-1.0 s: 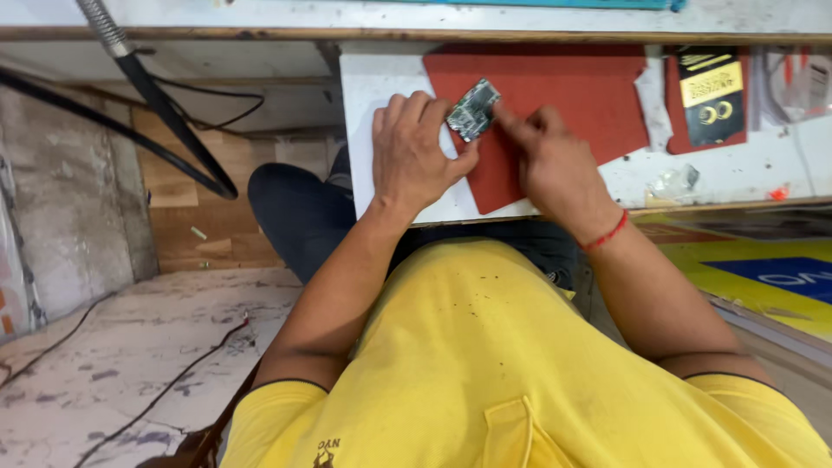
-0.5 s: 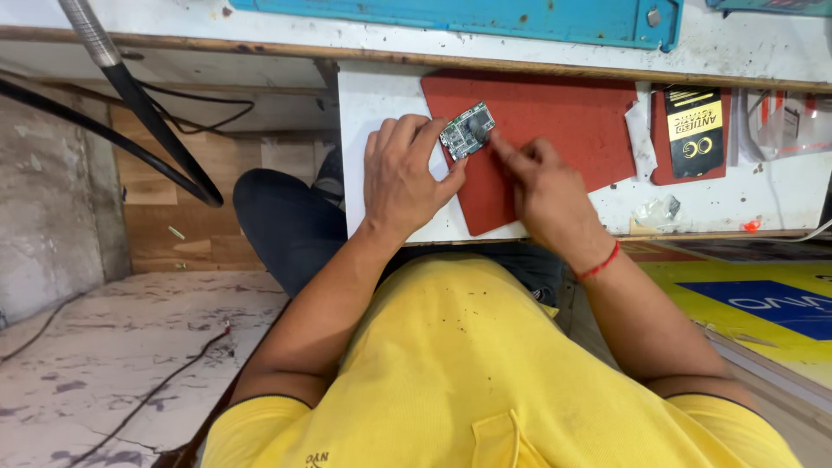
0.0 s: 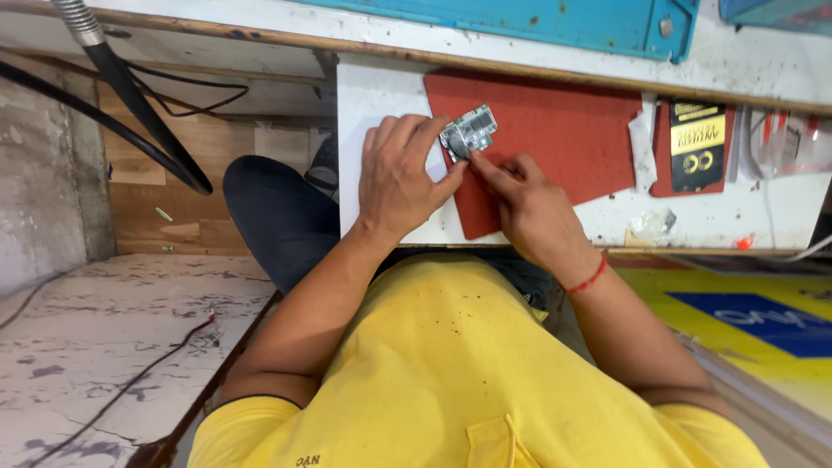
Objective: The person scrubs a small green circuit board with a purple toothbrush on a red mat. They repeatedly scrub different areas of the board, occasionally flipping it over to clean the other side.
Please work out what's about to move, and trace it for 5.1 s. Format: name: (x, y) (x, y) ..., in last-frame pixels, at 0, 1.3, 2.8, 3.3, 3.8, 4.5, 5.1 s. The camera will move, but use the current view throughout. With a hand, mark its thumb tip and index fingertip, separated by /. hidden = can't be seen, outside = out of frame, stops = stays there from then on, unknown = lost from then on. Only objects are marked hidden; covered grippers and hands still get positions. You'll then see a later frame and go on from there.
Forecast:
small green circuit board: (468, 133) (466, 137) (464, 138) (464, 140) (459, 153) (463, 156) (472, 154)
purple toothbrush: (467, 153) (483, 125) (492, 124) (488, 130) (477, 149) (462, 174) (490, 136)
left hand: (459, 165)/(447, 120) (459, 169)/(444, 120) (451, 170)/(444, 122) (464, 168)/(433, 120) (458, 174)/(432, 140) (459, 191)/(432, 162) (467, 187)/(439, 161)
right hand: (510, 188)/(479, 147) (514, 172)/(483, 131) (528, 168)/(498, 124) (522, 165)/(489, 130) (517, 170)/(479, 143) (506, 199)/(478, 163) (520, 186)/(492, 147)

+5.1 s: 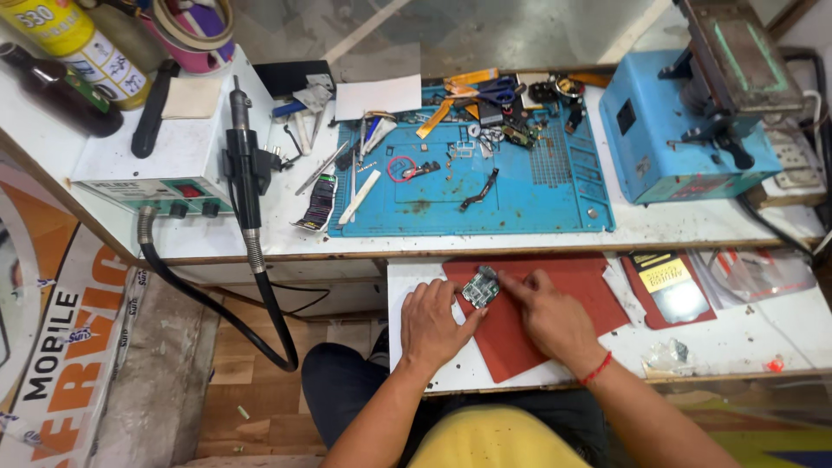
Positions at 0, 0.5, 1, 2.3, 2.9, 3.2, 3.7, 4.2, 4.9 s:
purple toothbrush: (494, 276) (502, 274) (505, 273) (486, 276) (487, 294) (492, 278) (496, 294) (483, 294) (483, 276)
left hand: (482, 314)/(458, 296) (485, 312)/(461, 296) (487, 297)/(460, 275) (475, 307)/(456, 284) stops
right hand: (525, 310)/(498, 283) (529, 307)/(504, 278) (532, 291)/(509, 267) (521, 308)/(493, 279) (511, 322)/(492, 291) (527, 315)/(498, 285) (524, 315)/(500, 286) (517, 312)/(488, 289) (514, 304)/(488, 281)

